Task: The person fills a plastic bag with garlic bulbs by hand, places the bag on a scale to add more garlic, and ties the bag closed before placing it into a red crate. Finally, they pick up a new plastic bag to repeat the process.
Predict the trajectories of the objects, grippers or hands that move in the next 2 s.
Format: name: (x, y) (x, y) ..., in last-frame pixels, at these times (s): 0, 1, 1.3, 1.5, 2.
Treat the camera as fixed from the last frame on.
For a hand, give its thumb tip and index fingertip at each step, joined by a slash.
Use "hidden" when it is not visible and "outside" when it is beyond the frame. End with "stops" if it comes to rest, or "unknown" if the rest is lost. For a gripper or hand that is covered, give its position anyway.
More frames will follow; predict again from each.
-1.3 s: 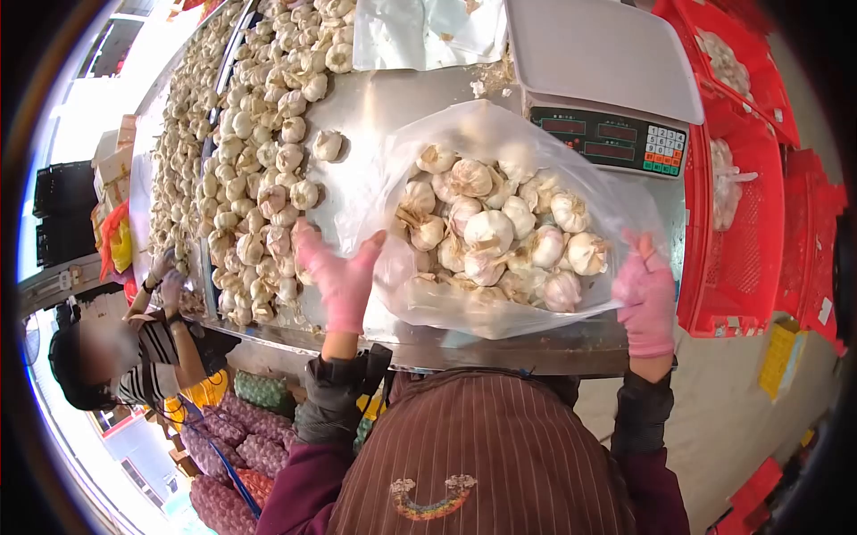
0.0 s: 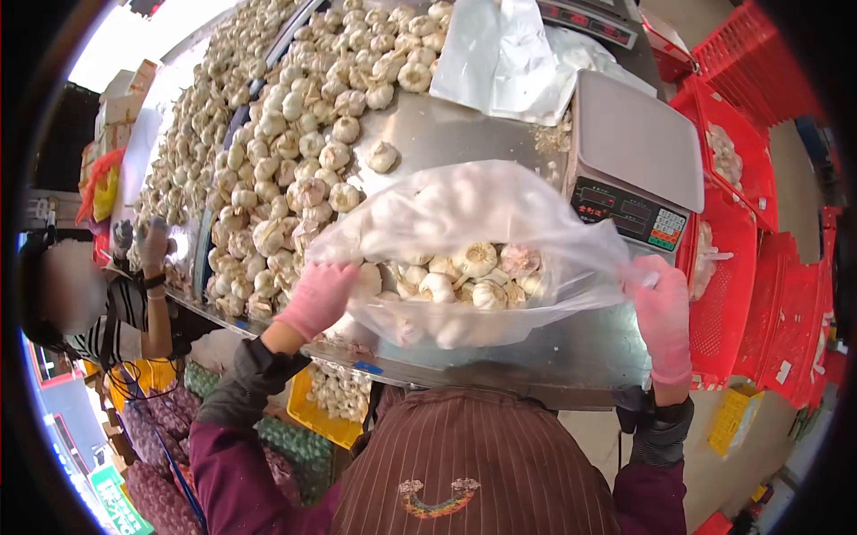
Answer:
clear plastic bag of garlic: (462, 257) (557, 401) (557, 366) (551, 357) (534, 343)
left hand: (343, 287)/(352, 277) (577, 337)/(599, 321) (584, 336)/(591, 353) (568, 301)/(575, 320) (418, 196)/(424, 223)
right hand: (637, 265)/(624, 254) (636, 318)/(587, 361) (579, 363)/(585, 351) (577, 357)/(587, 344) (651, 347)/(633, 372)

